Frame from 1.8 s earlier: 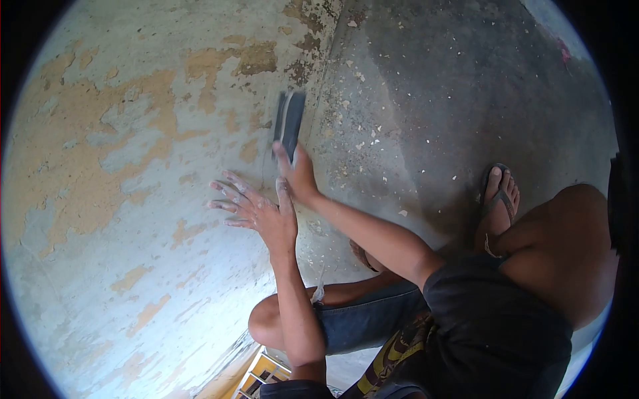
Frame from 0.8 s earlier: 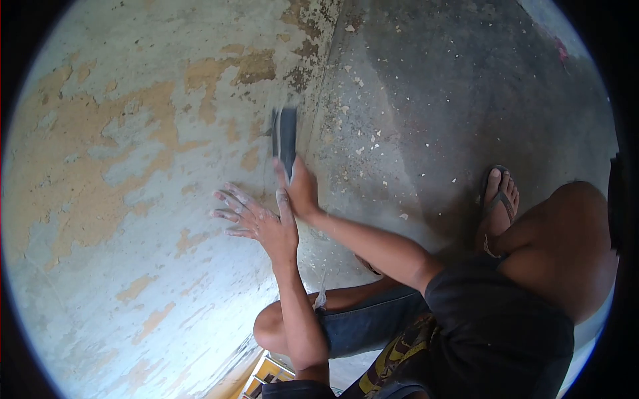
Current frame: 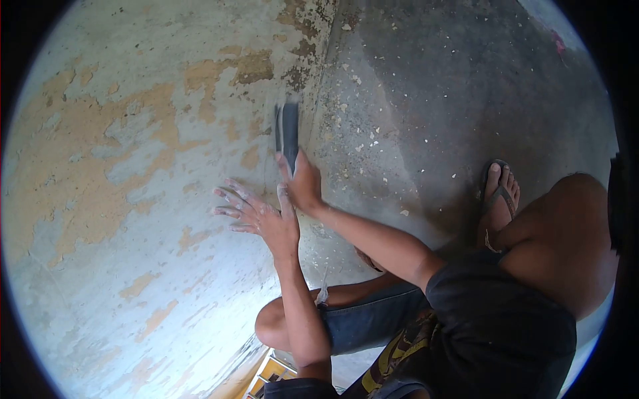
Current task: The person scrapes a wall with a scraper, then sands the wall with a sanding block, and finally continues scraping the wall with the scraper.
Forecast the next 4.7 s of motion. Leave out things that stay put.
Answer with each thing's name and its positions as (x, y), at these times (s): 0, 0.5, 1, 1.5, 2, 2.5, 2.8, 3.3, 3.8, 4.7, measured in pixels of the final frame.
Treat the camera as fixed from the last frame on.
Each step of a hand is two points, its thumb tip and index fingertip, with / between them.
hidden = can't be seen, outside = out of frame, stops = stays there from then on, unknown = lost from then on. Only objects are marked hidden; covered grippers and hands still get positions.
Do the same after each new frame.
dark gray sandpaper sanding block: (288, 136) (286, 152) (288, 158) (289, 147) (290, 131) (289, 125) (289, 135) (289, 125) (288, 130) (285, 143)
right hand: (279, 157)/(290, 156) (279, 173)/(288, 169) (284, 180)/(295, 178) (279, 167)/(289, 166) (282, 151)/(292, 149) (279, 152)/(290, 149) (278, 155)/(287, 155) (279, 148)/(290, 148) (279, 154)/(290, 152) (280, 162)/(292, 159)

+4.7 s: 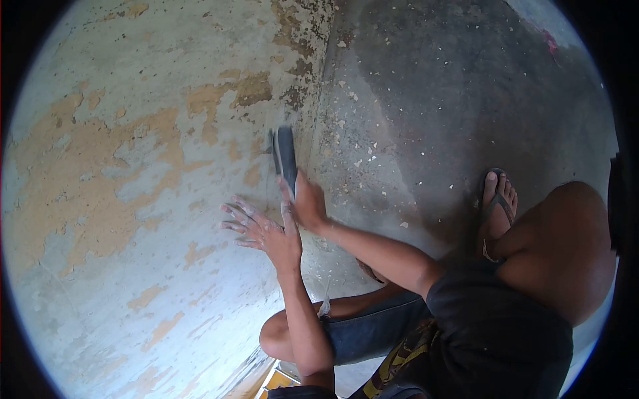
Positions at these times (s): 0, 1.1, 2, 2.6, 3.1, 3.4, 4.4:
dark gray sandpaper sanding block: (286, 161) (285, 167) (283, 158) (282, 166) (279, 181) (281, 152) (278, 184)
right hand: (281, 179)/(293, 177) (280, 189)/(289, 187) (273, 180)/(284, 180) (275, 185)/(286, 185) (274, 199)/(286, 199) (272, 177)/(283, 175) (274, 204)/(283, 201)

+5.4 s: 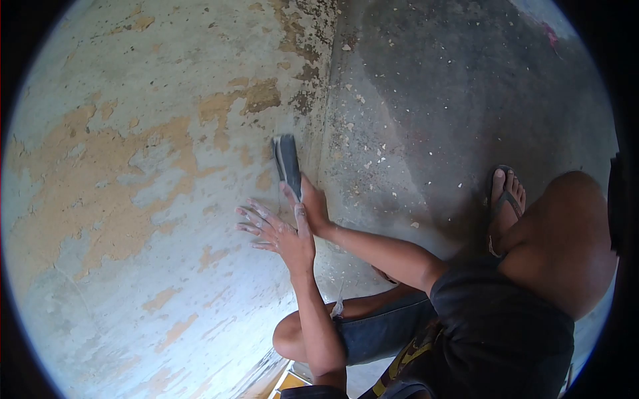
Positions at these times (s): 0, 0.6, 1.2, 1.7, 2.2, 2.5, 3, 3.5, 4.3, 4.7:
dark gray sandpaper sanding block: (289, 168) (287, 182) (287, 174) (287, 159) (287, 167) (288, 169) (283, 163) (289, 183) (285, 167) (284, 159)
right hand: (283, 187)/(292, 183) (283, 202)/(293, 199) (282, 194)/(290, 188) (279, 183)/(289, 179) (280, 186)/(290, 180) (280, 190)/(289, 188) (277, 184)/(287, 182) (287, 204)/(296, 200) (279, 190)/(289, 184) (280, 179)/(289, 174)

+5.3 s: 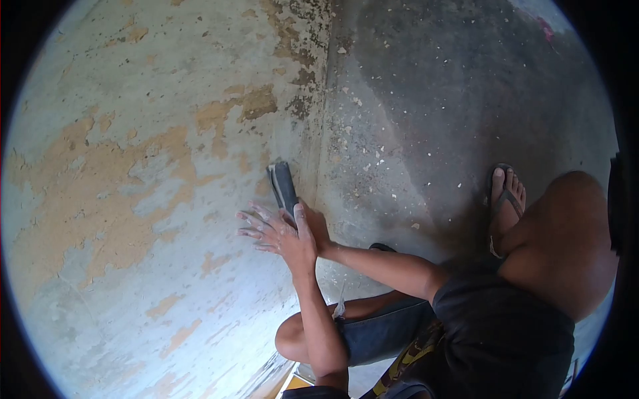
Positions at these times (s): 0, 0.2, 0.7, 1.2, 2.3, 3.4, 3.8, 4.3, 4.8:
dark gray sandpaper sanding block: (285, 191) (284, 157) (282, 176) (281, 193) (285, 161) (283, 175) (277, 186) (277, 167) (279, 173)
right hand: (282, 213)/(291, 206) (277, 183)/(286, 176) (275, 196)/(285, 191) (280, 210)/(286, 203) (275, 184)/(283, 180) (275, 199)/(285, 193) (275, 212)/(282, 202) (271, 191)/(281, 187) (272, 197)/(280, 193)

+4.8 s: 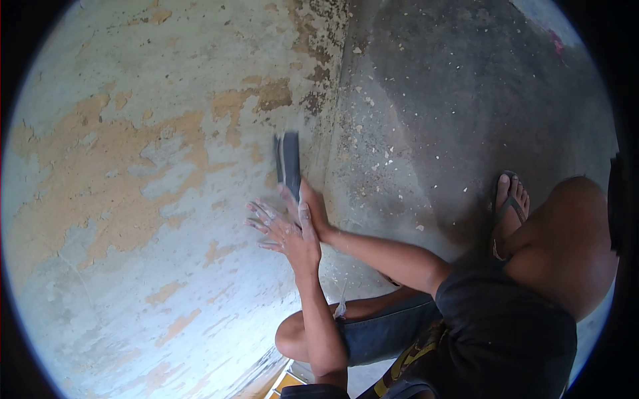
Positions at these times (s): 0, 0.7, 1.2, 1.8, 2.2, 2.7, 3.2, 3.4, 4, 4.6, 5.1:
dark gray sandpaper sanding block: (290, 167) (286, 172) (285, 162) (285, 195) (285, 195) (292, 192) (292, 169) (290, 188) (288, 175) (286, 176) (287, 192)
right hand: (281, 189)/(289, 187) (281, 195)/(289, 190) (279, 186)/(287, 178) (284, 220)/(290, 208) (282, 222)/(290, 212) (287, 219)/(296, 214) (282, 197)/(292, 191) (288, 210)/(297, 205) (284, 199)/(294, 194) (282, 201)/(292, 194) (287, 217)/(296, 209)

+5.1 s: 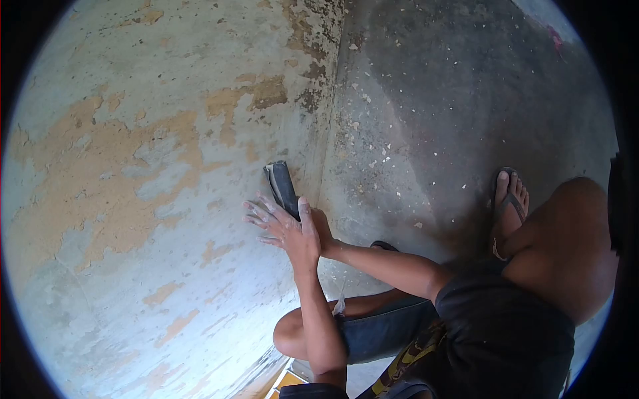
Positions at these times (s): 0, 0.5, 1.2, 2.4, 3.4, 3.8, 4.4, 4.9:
dark gray sandpaper sanding block: (284, 191) (284, 188) (280, 185) (244, 258) (215, 262) (219, 264) (217, 249) (221, 248)
left hand: (305, 199)/(257, 197) (303, 199)/(257, 197) (304, 199)/(257, 197) (212, 269)/(241, 235) (212, 253)/(207, 249) (205, 258)/(215, 249) (214, 254)/(214, 248) (217, 251)/(203, 245)
right hand: (284, 216)/(293, 207) (282, 219)/(289, 209) (277, 198)/(283, 190) (282, 256)/(273, 283) (236, 271)/(230, 244) (238, 271)/(235, 244) (239, 262)/(232, 228) (245, 266)/(242, 233)

